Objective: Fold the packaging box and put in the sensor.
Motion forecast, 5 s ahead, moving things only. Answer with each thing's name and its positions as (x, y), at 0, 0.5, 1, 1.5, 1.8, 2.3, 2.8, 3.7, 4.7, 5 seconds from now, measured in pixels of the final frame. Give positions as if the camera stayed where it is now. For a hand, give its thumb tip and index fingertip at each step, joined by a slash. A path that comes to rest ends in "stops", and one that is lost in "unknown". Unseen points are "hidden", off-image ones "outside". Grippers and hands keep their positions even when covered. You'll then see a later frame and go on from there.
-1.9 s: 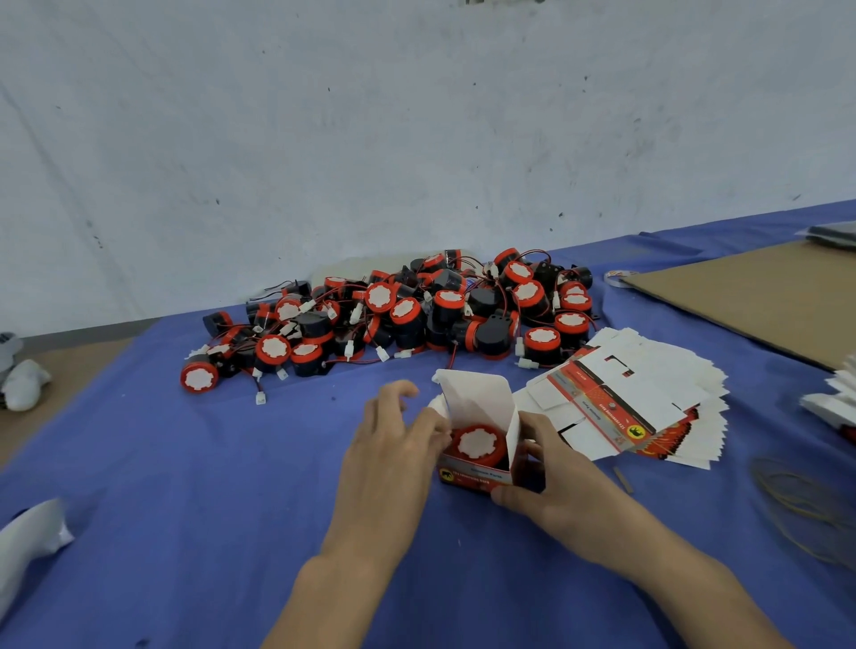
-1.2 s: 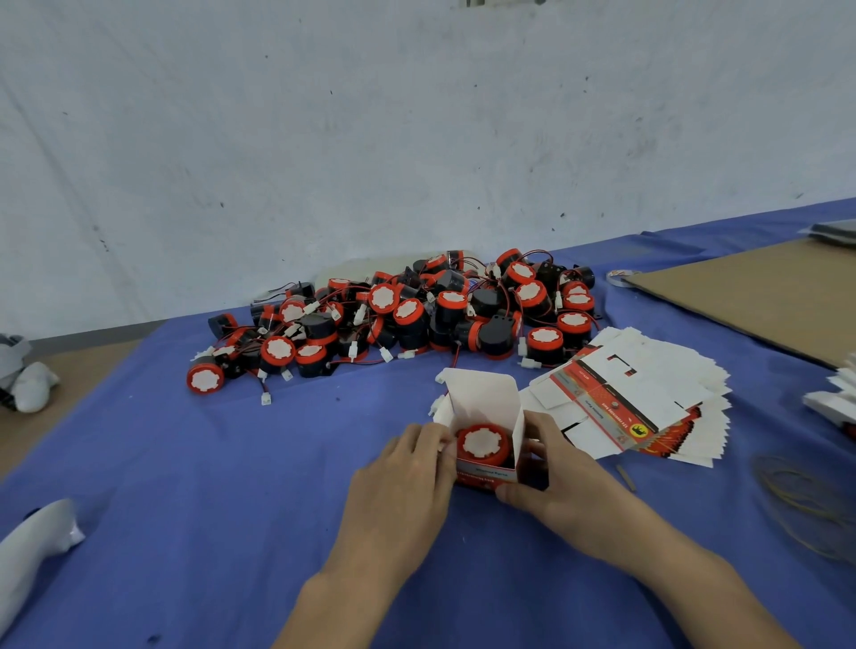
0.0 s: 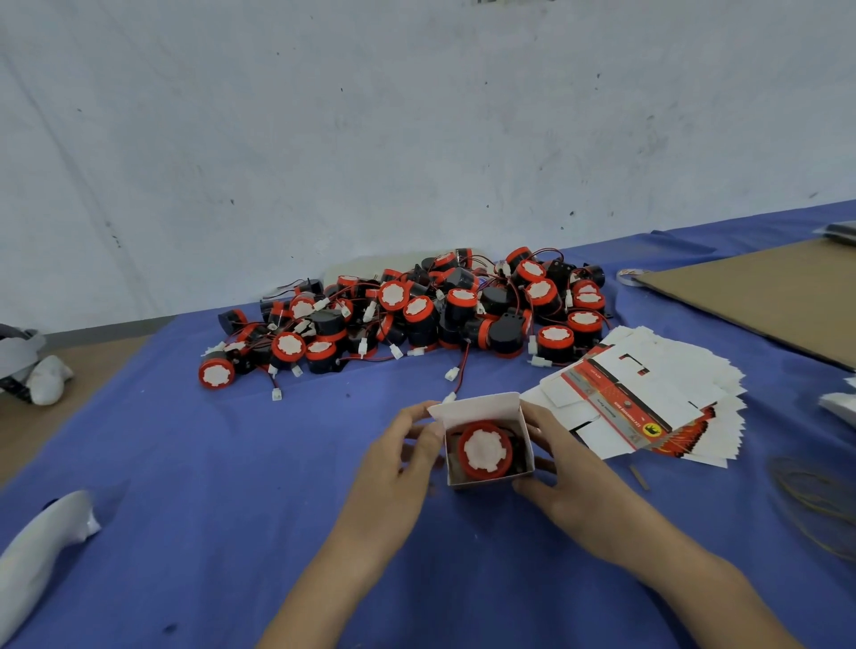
red printed packaging box: (486, 446) (465, 445) (484, 460) (478, 458) (490, 455) (478, 456) (494, 459) (506, 455) (479, 436) (470, 437)
red and black round sensor: (484, 451) (470, 450) (492, 477) (475, 464) hidden hidden hidden hidden hidden hidden
left hand: (434, 422)/(448, 408) (446, 423)/(454, 407) (463, 441)/(467, 437) (438, 431)/(456, 432) (465, 450)/(479, 427) (471, 442)/(476, 423) (478, 420)/(495, 414) (488, 434)/(496, 412) (448, 399)/(459, 394) (434, 390)/(445, 392)
right hand: (510, 475)/(495, 403) (504, 422)/(480, 396) (497, 430)/(487, 417) (521, 398)/(488, 404) (520, 409)/(498, 402) (500, 432)/(491, 418) (517, 405)/(501, 417) (533, 397)/(497, 418) (498, 400)/(479, 401) (486, 402)/(467, 400)

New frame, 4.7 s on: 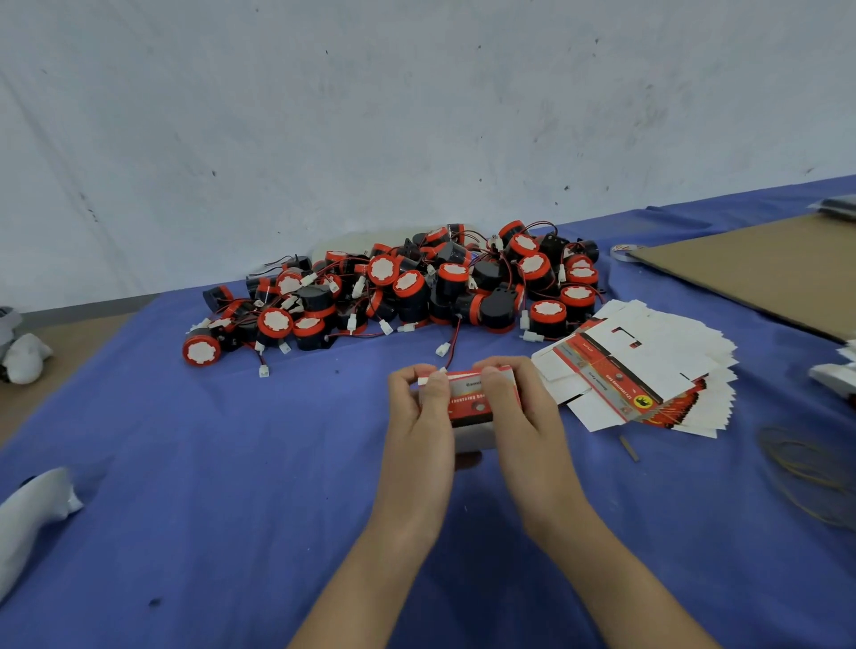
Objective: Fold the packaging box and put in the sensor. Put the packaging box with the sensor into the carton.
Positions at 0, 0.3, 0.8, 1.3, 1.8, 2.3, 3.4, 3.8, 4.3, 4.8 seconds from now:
red printed packaging box: (468, 408) (460, 409) (475, 402) (474, 402) (464, 401) (489, 385) (547, 505) hidden hidden hidden
left hand: (437, 371)/(448, 366) (422, 362)/(434, 364) (438, 347)/(458, 356) (445, 348)/(467, 360) (427, 351)/(459, 361) (468, 344)/(479, 350) (523, 455)/(558, 472) unknown
right hand: (488, 371)/(469, 373) (476, 373)/(456, 372) (491, 370)/(476, 371) (497, 373)/(476, 371) (494, 364)/(466, 367) (490, 345)/(482, 342) (582, 451)/(553, 461) unknown

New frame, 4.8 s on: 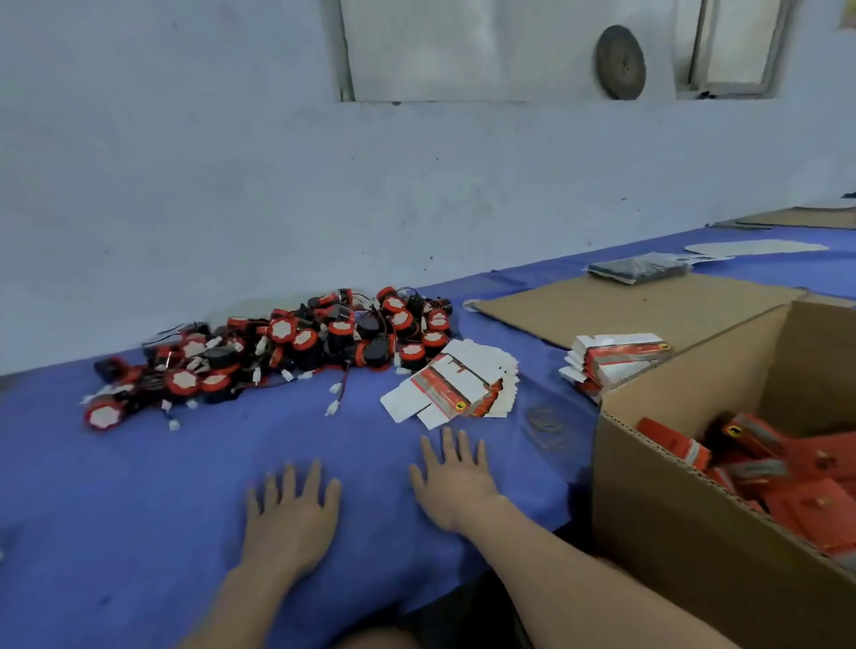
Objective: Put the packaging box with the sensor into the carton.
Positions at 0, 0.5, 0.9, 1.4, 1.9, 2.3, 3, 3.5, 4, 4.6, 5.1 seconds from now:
red printed packaging box: (441, 388) (441, 388) (441, 388) (430, 382) (421, 382) (333, 428) (324, 424) (313, 424) (304, 433) (318, 456) (333, 459)
left hand: (330, 476)/(307, 450) (317, 483)/(311, 462) (312, 485)/(313, 465) (313, 482)/(312, 463) (309, 483)/(311, 464) (319, 462)/(309, 442) (311, 460)/(313, 454) (299, 457)/(301, 453) (283, 464)/(279, 464) (253, 479)/(266, 447) (305, 468)/(298, 456)
right hand: (414, 463)/(428, 427) (415, 464)/(426, 432) (415, 464)/(425, 432) (427, 418)/(424, 381) (428, 407)/(412, 383) (389, 397)/(371, 388) (333, 451)/(364, 395) (329, 469)/(367, 395) (342, 469)/(361, 398) (384, 432)/(363, 429) (364, 435)/(374, 405)

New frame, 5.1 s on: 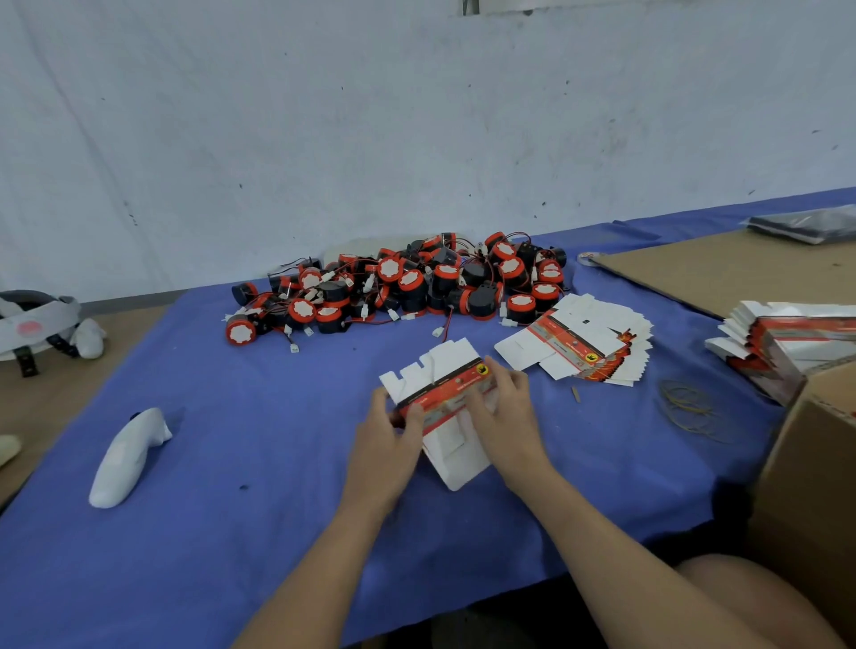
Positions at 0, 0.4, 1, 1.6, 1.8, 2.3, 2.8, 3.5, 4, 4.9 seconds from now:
red printed packaging box: (443, 401) (439, 402) (428, 401) (436, 391) (439, 389) (453, 364) (437, 325) (449, 350) (449, 359) (434, 380)
left hand: (416, 405)/(409, 393) (432, 396)/(419, 388) (419, 391)/(409, 395) (405, 384)/(433, 389) (411, 384)/(434, 391) (411, 384)/(426, 390) (442, 342)/(441, 333) (437, 336)/(453, 330) (455, 358)/(450, 330) (431, 368)/(425, 360)
right hand: (475, 382)/(486, 353) (470, 386)/(488, 350) (456, 390)/(466, 353) (447, 397)/(450, 360) (455, 391)/(448, 360) (439, 405)/(465, 346) (443, 382)/(449, 323) (458, 345)/(469, 306) (460, 351)/(453, 315) (430, 399)/(431, 342)

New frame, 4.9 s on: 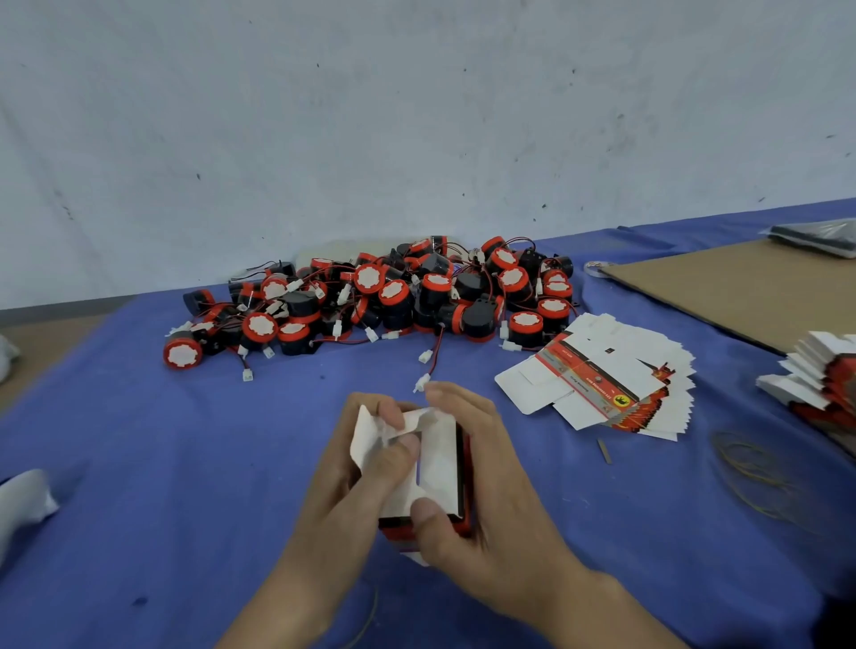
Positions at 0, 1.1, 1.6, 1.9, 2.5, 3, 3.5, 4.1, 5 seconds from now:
red printed packaging box: (419, 471) (448, 478) (448, 477) (445, 476) (409, 459) (402, 453) (373, 438) (449, 425) (462, 417)
red and black round sensor: (453, 316) (453, 316) (453, 316) (453, 316) (453, 316) (453, 316) (453, 316) (453, 316) (308, 465)
left hand: (414, 449)/(406, 427) (453, 454)/(448, 420) (448, 460)/(450, 417) (452, 455)/(458, 413) (401, 435)/(433, 426) (385, 545)/(429, 507) (410, 430)/(435, 426) (370, 320)/(378, 338) (301, 287)/(314, 285)
right hand: (412, 492)/(415, 401) (435, 474)/(436, 387) (445, 474)/(434, 394) (441, 480)/(428, 402) (429, 474)/(421, 384) (427, 471)/(430, 392) (449, 407)/(441, 381) (455, 420)/(459, 391) (513, 327)/(499, 295)

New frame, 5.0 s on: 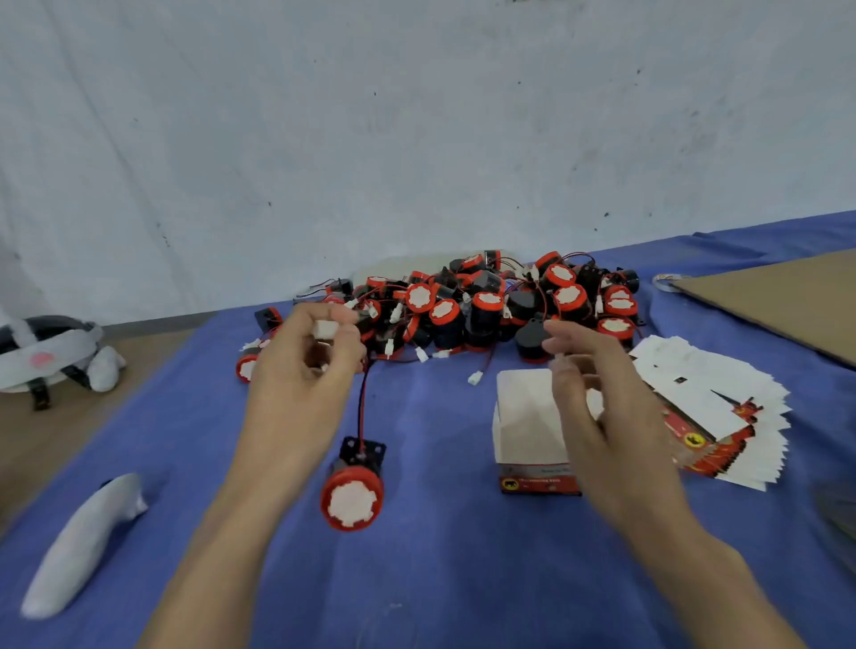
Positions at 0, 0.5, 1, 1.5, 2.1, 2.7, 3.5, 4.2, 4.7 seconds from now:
red printed packaging box: (538, 442) (538, 442) (538, 442) (538, 442) (538, 442) (538, 442) (488, 466) (471, 468) (469, 471)
red and black round sensor: (353, 491) (386, 456) (379, 508) (495, 361) (496, 378) (475, 389) (467, 407) (482, 456) (472, 471)
left hand: (347, 321)/(359, 319) (342, 336)/(346, 332) (285, 329)/(301, 329) (431, 404)/(422, 417) (475, 432)/(463, 371) (446, 384)/(459, 351) (433, 377)/(446, 372) (461, 455)/(461, 435) (447, 468)/(441, 453)
right hand: (562, 361)/(546, 328) (383, 471)/(397, 405) (387, 511)/(367, 459) (513, 369)/(481, 353) (498, 383)/(484, 384) (520, 379)/(479, 385) (483, 452)/(503, 402) (457, 504)/(479, 437) (456, 503)/(479, 439)

